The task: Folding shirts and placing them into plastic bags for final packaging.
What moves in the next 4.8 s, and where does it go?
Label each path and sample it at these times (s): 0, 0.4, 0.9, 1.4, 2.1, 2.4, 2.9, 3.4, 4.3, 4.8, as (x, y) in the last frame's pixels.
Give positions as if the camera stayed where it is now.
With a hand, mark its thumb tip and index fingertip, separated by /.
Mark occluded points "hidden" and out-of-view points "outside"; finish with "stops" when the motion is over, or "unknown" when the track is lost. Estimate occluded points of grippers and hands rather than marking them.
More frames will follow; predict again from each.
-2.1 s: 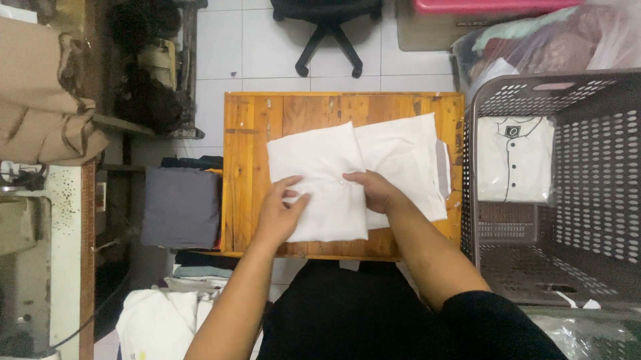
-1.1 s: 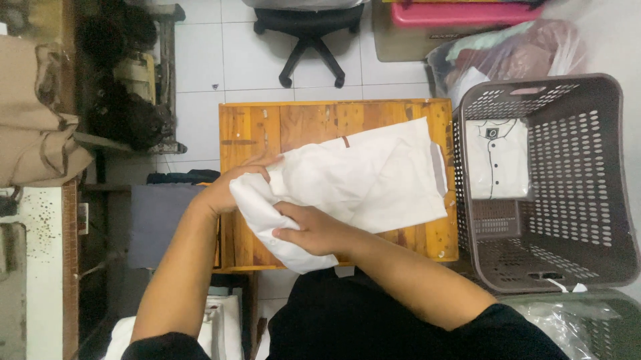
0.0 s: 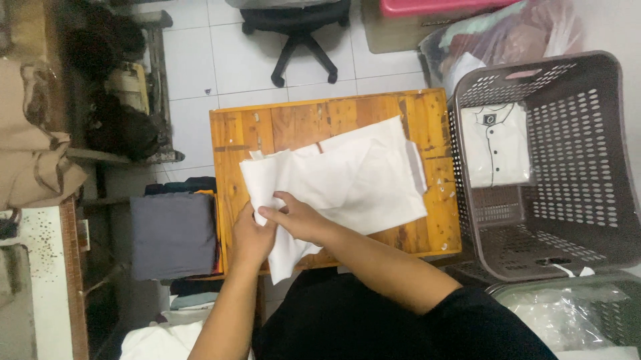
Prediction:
white shirt with brown and grey trim: (335, 188) (331, 196) (346, 189) (361, 183) (334, 173) (337, 173) (350, 177) stops
clear plastic bag: hidden hidden hidden hidden hidden hidden hidden (606, 328) (566, 329) outside
left hand: (276, 208)/(269, 206) (309, 213)/(307, 199) (333, 198)/(311, 200) (369, 199)/(351, 180) (298, 208)/(305, 223) (318, 199)/(306, 200) (355, 219)/(344, 187) (410, 230)/(416, 206) (430, 249)/(434, 228) (587, 307)/(593, 232)
right hand: (258, 208)/(275, 196) (326, 190)/(324, 180) (378, 171)/(392, 160) (386, 148)/(376, 149) (361, 140)/(351, 153) (395, 151)/(379, 164) (422, 207)/(429, 201) (626, 343)/(628, 341) outside/(568, 352) outside

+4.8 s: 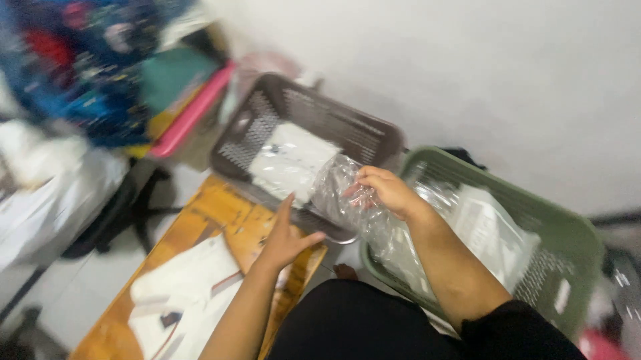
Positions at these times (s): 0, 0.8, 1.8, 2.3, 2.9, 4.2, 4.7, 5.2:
clear plastic bag: (366, 215) (153, 324) (200, 294) (231, 291) (206, 303) (197, 305) (165, 307) (164, 314)
small white printed label: hidden (152, 335) (232, 302) (255, 277) (287, 228) hidden hidden hidden
left hand: (327, 239)/(293, 194) outside/(79, 357) (125, 322)/(141, 298) (201, 329)/(173, 322) (166, 344)/(154, 340) outside outside outside
right hand: (360, 181)/(356, 185) (175, 224)/(175, 223) (235, 263)/(238, 255) (256, 279)/(247, 269) (276, 233)/(279, 231) (225, 295)/(232, 281) (210, 257)/(214, 260) (229, 278)/(229, 274)

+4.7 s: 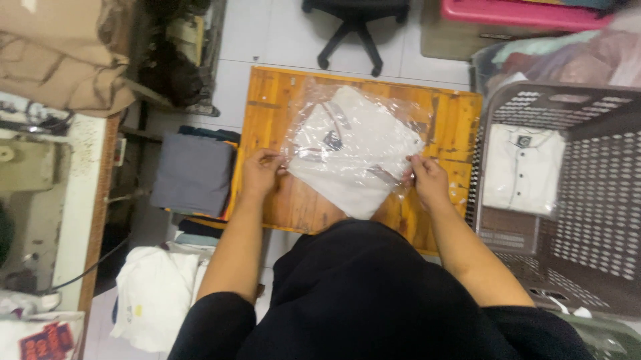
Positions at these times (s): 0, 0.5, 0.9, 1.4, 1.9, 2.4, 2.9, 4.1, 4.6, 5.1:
white shirt with brown and grey trim: (353, 152) (353, 152) (353, 152) (353, 152) (353, 152) (353, 156) (425, 167) (454, 129) (618, 64) (595, 50)
clear plastic bag: (353, 138) (354, 145) (356, 139) (344, 126) (322, 132) (300, 147) (305, 159) (296, 181) stops
left hand: (284, 158)/(280, 154) (285, 144)/(265, 132) (324, 87)/(318, 85) (287, 64)/(273, 69) (268, 154)/(258, 147) (267, 156)/(253, 137) (311, 180)/(310, 155) (354, 128)/(352, 122) (372, 136)/(350, 112) (328, 113)/(327, 91)
right hand: (416, 157)/(411, 159) (404, 186)/(405, 183) (400, 171)/(401, 170) (401, 173)/(396, 173) (381, 190)/(383, 183) (373, 164)/(387, 168) (451, 167)/(466, 150) (454, 119)/(455, 71) unknown

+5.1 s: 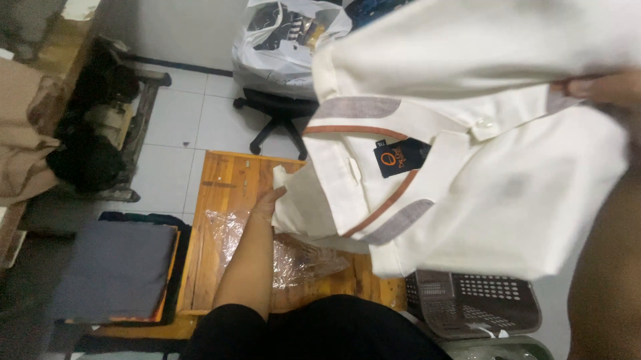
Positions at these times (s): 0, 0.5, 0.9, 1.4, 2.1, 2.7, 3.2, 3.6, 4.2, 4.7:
white shirt with brown and grey trim: (461, 145) (361, 187) (319, 218) (315, 219) (312, 219) (309, 216) (319, 212) (339, 210) (348, 209) (338, 214)
left hand: (290, 189)/(284, 172) (248, 205)/(243, 195) (238, 213)/(212, 197) (226, 219)/(206, 214) (218, 243)/(197, 234) (215, 224)/(204, 215) (268, 224)/(269, 216) (300, 232)/(308, 226) (298, 178)/(295, 168) (279, 209)/(264, 211)
right hand: (543, 109)/(554, 70) (407, 154)/(403, 125) (382, 211)/(391, 199) (322, 238)/(327, 222) (264, 250)/(258, 235) (262, 239)/(257, 222) (260, 231)/(264, 216) (322, 225)/(314, 224) (321, 218)/(327, 213) (338, 229)/(344, 218)

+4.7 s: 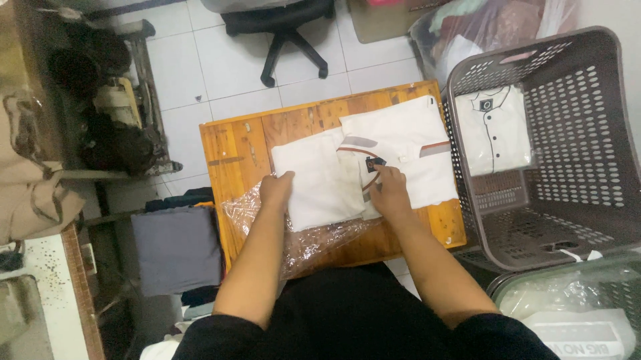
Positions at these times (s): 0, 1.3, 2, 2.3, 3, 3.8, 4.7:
white shirt with brown and grey trim: (366, 165) (365, 168) (341, 169) (390, 158) (412, 152) (433, 157) (408, 160)
clear plastic bag: (297, 226) (297, 226) (297, 226) (297, 226) (297, 226) (297, 226) (239, 176)
left hand: (296, 176)/(283, 179) (306, 184)/(286, 176) (284, 180)/(263, 166) (357, 150)/(347, 130) (453, 158)/(432, 151) (395, 156)/(367, 156) (303, 180)/(282, 163)
right hand: (369, 186)/(373, 168) (362, 185)/(385, 156) (414, 159)/(410, 144) (449, 160)/(449, 143) (471, 165)/(471, 155) (484, 156)/(481, 162) (446, 172)/(475, 152)

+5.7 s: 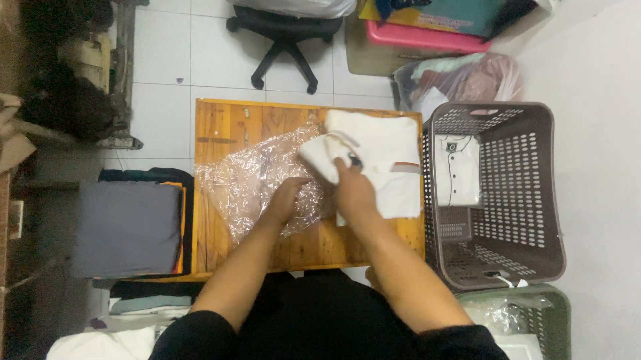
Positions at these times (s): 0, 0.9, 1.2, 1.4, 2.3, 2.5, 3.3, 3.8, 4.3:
white shirt with brown and grey trim: (371, 165) (349, 173) (343, 173) (340, 178) (338, 182) (344, 187) (330, 184) (330, 187) (336, 189)
clear plastic bag: (265, 182) (249, 169) stops
left hand: (301, 185)/(309, 182) (282, 182)/(272, 166) (293, 188)/(289, 169) (277, 181)/(277, 173) (293, 190)/(266, 184) (297, 182)/(276, 172) (310, 200)/(302, 211) (314, 194)/(299, 204) (349, 206)/(319, 184)
right hand: (343, 191)/(339, 163) (319, 181)/(323, 171) (332, 181)/(329, 172) (301, 195)/(305, 179) (382, 166)/(389, 155) (388, 179)/(398, 164) (344, 153)/(348, 139) (339, 162)/(343, 144) (314, 200)/(328, 163)

